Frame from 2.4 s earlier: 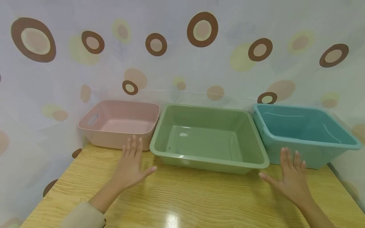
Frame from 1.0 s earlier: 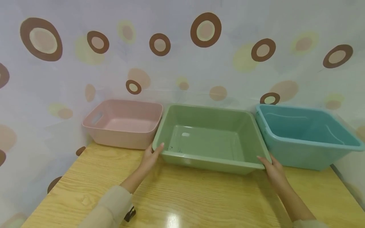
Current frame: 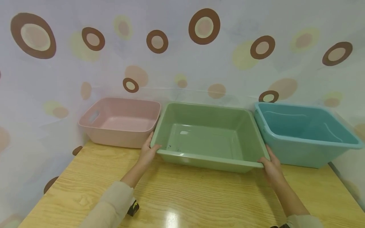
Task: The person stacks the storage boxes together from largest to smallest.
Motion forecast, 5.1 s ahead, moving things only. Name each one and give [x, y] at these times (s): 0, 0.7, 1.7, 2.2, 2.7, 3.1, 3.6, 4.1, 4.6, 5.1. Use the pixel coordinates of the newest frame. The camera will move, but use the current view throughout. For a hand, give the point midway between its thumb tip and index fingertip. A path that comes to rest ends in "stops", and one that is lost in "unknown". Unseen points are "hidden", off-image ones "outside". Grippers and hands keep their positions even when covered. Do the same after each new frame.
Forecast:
green plastic bin: [209, 137] [209, 136] [209, 139] [209, 140] [209, 140] [208, 141] [208, 142] [208, 142] stops
right hand: [264, 150] [264, 150] [264, 152] [264, 153] [265, 154] [265, 154] [265, 156] [266, 157] stops

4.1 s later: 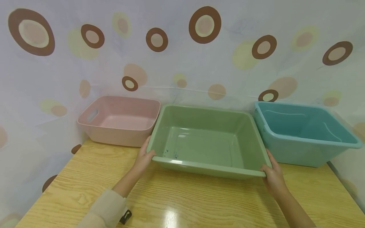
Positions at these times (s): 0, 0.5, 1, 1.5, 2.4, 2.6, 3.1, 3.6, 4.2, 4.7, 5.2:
green plastic bin: [208, 141] [207, 143] [207, 144] [207, 145] [207, 146] [207, 146] [207, 148] [207, 149] [207, 149] stops
left hand: [159, 143] [158, 144] [158, 145] [157, 147] [155, 149] [155, 150] [155, 151] [155, 152] stops
right hand: [265, 157] [266, 159] [266, 159] [266, 161] [266, 163] [267, 164] [267, 165] [268, 167] stops

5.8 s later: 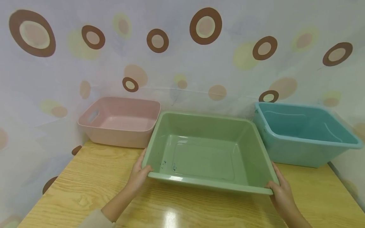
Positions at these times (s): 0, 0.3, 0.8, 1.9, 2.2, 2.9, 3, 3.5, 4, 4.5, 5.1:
left hand: [155, 156] [155, 156] [155, 156] [148, 151] [140, 150] [124, 144] [122, 143] [112, 137] [100, 134] [91, 130] [87, 125]
right hand: [269, 170] [269, 170] [269, 170] [278, 164] [287, 161] [267, 151] [262, 149] [238, 141] [220, 140] [201, 138] [182, 128]

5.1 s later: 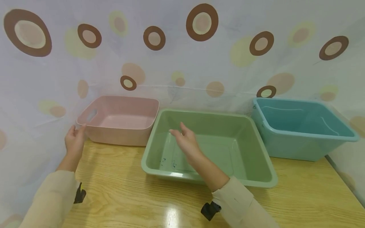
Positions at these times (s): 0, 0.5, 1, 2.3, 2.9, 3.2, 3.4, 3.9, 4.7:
left hand: [86, 124] [87, 123] [91, 122] [96, 124] [96, 127] [94, 125] [91, 123] [91, 124] [94, 129]
right hand: [181, 125] [169, 120] [162, 120] [161, 122] [158, 123] stops

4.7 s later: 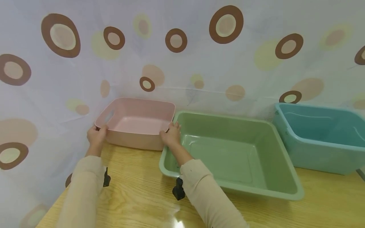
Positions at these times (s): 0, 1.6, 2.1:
pink plastic bin with handle cutouts: [136, 124] [134, 107] [131, 108]
left hand: [113, 127] [103, 117] [97, 110]
right hand: [172, 126] [173, 112] [173, 111]

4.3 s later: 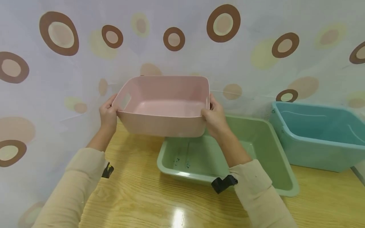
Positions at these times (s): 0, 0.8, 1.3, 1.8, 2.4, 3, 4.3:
pink plastic bin with handle cutouts: [163, 106] [178, 108] [187, 110] [199, 114] [215, 120] [223, 129] [226, 144]
left hand: [125, 102] [138, 102] [146, 104] [156, 108] [169, 114] [178, 121] [185, 136]
right hand: [209, 103] [223, 106] [236, 109] [253, 115] [269, 123] [277, 132] [273, 149]

